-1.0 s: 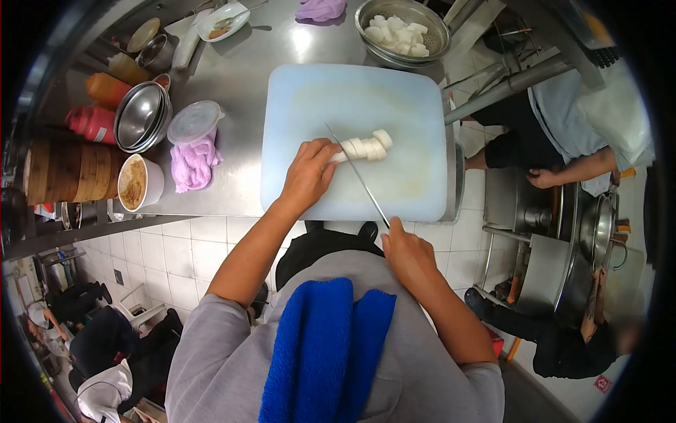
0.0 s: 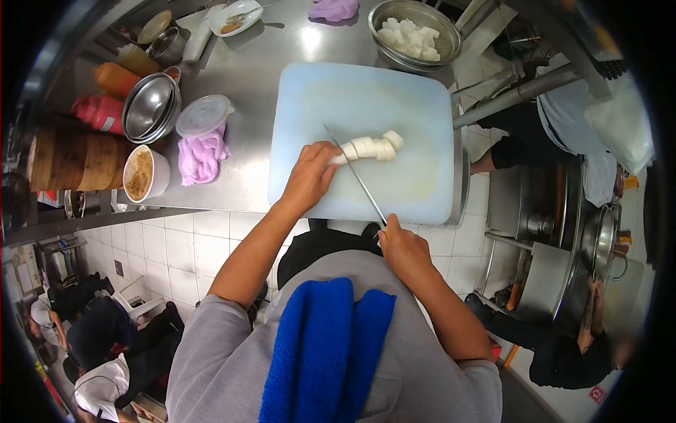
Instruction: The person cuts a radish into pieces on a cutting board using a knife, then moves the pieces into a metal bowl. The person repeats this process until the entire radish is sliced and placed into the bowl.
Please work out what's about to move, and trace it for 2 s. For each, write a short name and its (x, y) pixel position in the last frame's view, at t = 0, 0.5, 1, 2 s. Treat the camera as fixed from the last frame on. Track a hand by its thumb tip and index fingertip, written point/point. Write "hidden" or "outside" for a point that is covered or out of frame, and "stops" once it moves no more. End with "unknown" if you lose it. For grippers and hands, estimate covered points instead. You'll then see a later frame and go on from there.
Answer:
kitchen knife with yellow handle: (363, 187) (366, 201) (357, 191) (357, 207)
peeled white radish: (335, 158) (328, 162) (325, 161) (312, 165)
left hand: (334, 167)/(338, 154) (325, 169)/(328, 157) (322, 170)/(323, 158) (309, 171)/(312, 158)
right hand: (381, 234)/(391, 230) (390, 256)/(404, 252) (377, 237)/(388, 233) (383, 259)/(395, 254)

